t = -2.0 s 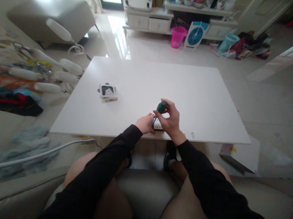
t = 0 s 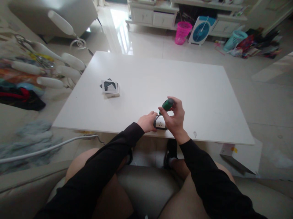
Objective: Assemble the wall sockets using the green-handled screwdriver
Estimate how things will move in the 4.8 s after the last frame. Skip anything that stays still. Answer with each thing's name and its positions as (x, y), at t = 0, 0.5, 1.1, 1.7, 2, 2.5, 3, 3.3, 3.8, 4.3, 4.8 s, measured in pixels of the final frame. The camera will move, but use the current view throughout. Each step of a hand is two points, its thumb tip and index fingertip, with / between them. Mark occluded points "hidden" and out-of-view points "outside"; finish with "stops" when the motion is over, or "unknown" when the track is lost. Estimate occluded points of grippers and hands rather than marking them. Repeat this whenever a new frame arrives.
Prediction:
green-handled screwdriver: (165, 108) (164, 109) (163, 108) (167, 107) (166, 107) (166, 107) (165, 106) (168, 106) (165, 107) (184, 100) (173, 117)
left hand: (156, 132)/(160, 115) (156, 131)/(159, 116) (156, 131)/(158, 118) (155, 121)/(157, 123) (155, 120)/(156, 123) unknown
right hand: (159, 108)/(166, 98) (158, 108)/(164, 99) (157, 109)/(163, 99) (162, 106)/(169, 97) (159, 107)/(166, 98) (159, 107)/(167, 98) (158, 106)/(166, 98) (162, 105)/(170, 96) (159, 107)/(166, 99) (179, 97)/(183, 90) (168, 119)/(169, 118)

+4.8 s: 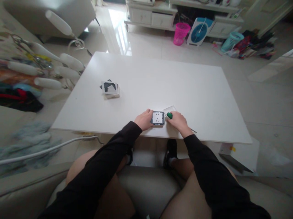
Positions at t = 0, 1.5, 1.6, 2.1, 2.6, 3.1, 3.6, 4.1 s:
green-handled screwdriver: (173, 117) (178, 109) (178, 110) (177, 109) (171, 113) (169, 114) (165, 118) (165, 117)
white square socket frame: (169, 111) (162, 104) (162, 104) (161, 108) (158, 117) stops
left hand: (153, 125)/(154, 116) (155, 108)/(155, 105) (155, 108)/(154, 105) (154, 111)/(154, 106) (153, 118)/(151, 114) (155, 121)/(153, 111) (155, 126)/(155, 114) (155, 127)/(155, 114)
right hand: (168, 119)/(169, 118) (170, 106)/(172, 105) (169, 106)/(171, 105) (168, 107)/(170, 105) (163, 116)/(166, 115) (163, 117)/(166, 117) (160, 125)/(159, 112) (159, 126)/(159, 112)

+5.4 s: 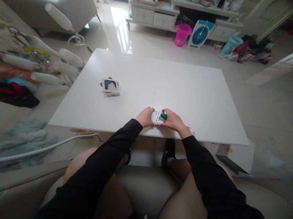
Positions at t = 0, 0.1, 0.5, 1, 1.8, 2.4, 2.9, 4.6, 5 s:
green-handled screwdriver: (166, 117) (166, 116) (166, 116) (166, 117) (169, 114) (165, 118) (196, 106) hidden (168, 124)
wall socket with white face and back box: (157, 118) (157, 118) (158, 118) (157, 118) (156, 118) (164, 115) (194, 105) (198, 100) (198, 100)
white square socket frame: (157, 117) (157, 117) (158, 117) (157, 117) (156, 117) (164, 114) (194, 104) (200, 99) (200, 99)
white square socket frame: (110, 85) (110, 85) (110, 85) (110, 85) (110, 85) (110, 85) (110, 85) (134, 105) (152, 118)
dark gray socket module: (108, 83) (108, 83) (108, 83) (108, 83) (108, 83) (108, 83) (108, 83) (132, 103) (151, 116)
white socket faceplate: (111, 87) (111, 87) (111, 87) (111, 87) (111, 87) (111, 87) (111, 87) hidden (155, 121)
open white socket back box: (112, 92) (112, 92) (112, 92) (112, 92) (112, 92) (112, 92) (112, 92) hidden (153, 123)
left hand: (155, 126)/(155, 113) (154, 126)/(154, 114) (154, 126)/(155, 114) (156, 125)/(155, 113) (149, 127)/(149, 111) (153, 116)/(155, 108) (157, 115)/(159, 109) (148, 100)/(151, 95) (150, 110)/(151, 106)
right hand: (160, 125)/(161, 111) (160, 125)/(161, 112) (159, 125)/(160, 112) (159, 125)/(160, 112) (162, 114)/(163, 113) (160, 118)/(164, 115) (192, 105)/(194, 106) (145, 116)/(147, 114) (162, 124)/(163, 125)

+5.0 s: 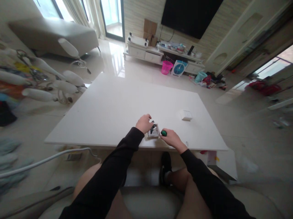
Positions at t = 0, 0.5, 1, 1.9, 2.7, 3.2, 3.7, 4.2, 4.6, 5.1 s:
green-handled screwdriver: (165, 134) (162, 126) (164, 126) (176, 120) (174, 123) (159, 129) (173, 121) (170, 124) (173, 124) (170, 124)
white square socket frame: (153, 130) (154, 124) (155, 124) (164, 117) (167, 122) stops
dark gray socket module: (153, 128) (153, 125) (155, 123) (158, 122) (155, 122) stops
white socket faceplate: (154, 133) (154, 130) (154, 130) (154, 130) (154, 130) (160, 126) (165, 122) (167, 123) stops
open white socket back box: (153, 134) (157, 128) stops
left hand: (150, 123)/(151, 120) (149, 128)/(150, 124) (150, 122)/(152, 121) (153, 123)/(159, 120) (151, 125)/(153, 124) stops
right hand: (161, 135)/(161, 136) (159, 127)/(158, 125) (160, 127)/(159, 126) (170, 117)/(172, 116) (170, 124)/(170, 123) (155, 132)/(155, 129) (166, 123)/(168, 124) (168, 124)/(167, 124) (173, 126)/(171, 125) (167, 126)/(166, 126)

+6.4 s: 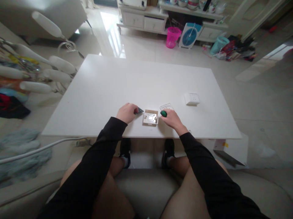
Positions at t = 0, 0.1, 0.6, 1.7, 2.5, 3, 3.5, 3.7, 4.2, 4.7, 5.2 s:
open white socket back box: (151, 117) (151, 117) (151, 117) (153, 110) (151, 108) (155, 120) (153, 125) (152, 124) (153, 121) (151, 125) (151, 124)
left hand: (133, 113)/(138, 113) (133, 115)/(139, 115) (135, 117)/(139, 116) (150, 113)/(146, 109) (148, 113)/(148, 107) (148, 120)/(148, 116) (145, 124)/(145, 120) stops

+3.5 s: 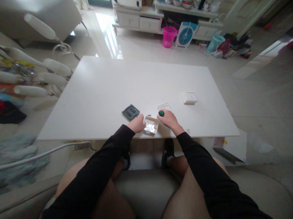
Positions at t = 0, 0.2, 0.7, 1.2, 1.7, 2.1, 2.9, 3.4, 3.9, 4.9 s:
dark gray socket module: (130, 113) (130, 113) (130, 113) (130, 113) (130, 113) (130, 113) (135, 113) (138, 110) (152, 112) (152, 111)
left hand: (143, 124)/(143, 121) (143, 124)/(144, 121) (143, 123)/(145, 118) (141, 126)/(143, 120) (141, 125)/(143, 120) (140, 119)/(141, 117) (135, 120)/(135, 112) (136, 117)/(136, 103) (149, 121)/(153, 102) (155, 116)/(152, 108)
right hand: (159, 116)/(159, 116) (158, 116)/(158, 116) (158, 116)/(159, 116) (159, 118)/(158, 114) (160, 117)/(158, 115) (161, 117)/(159, 115) (162, 118)/(160, 115) (160, 115)/(159, 112) (153, 107)/(154, 107) (157, 106)/(157, 106)

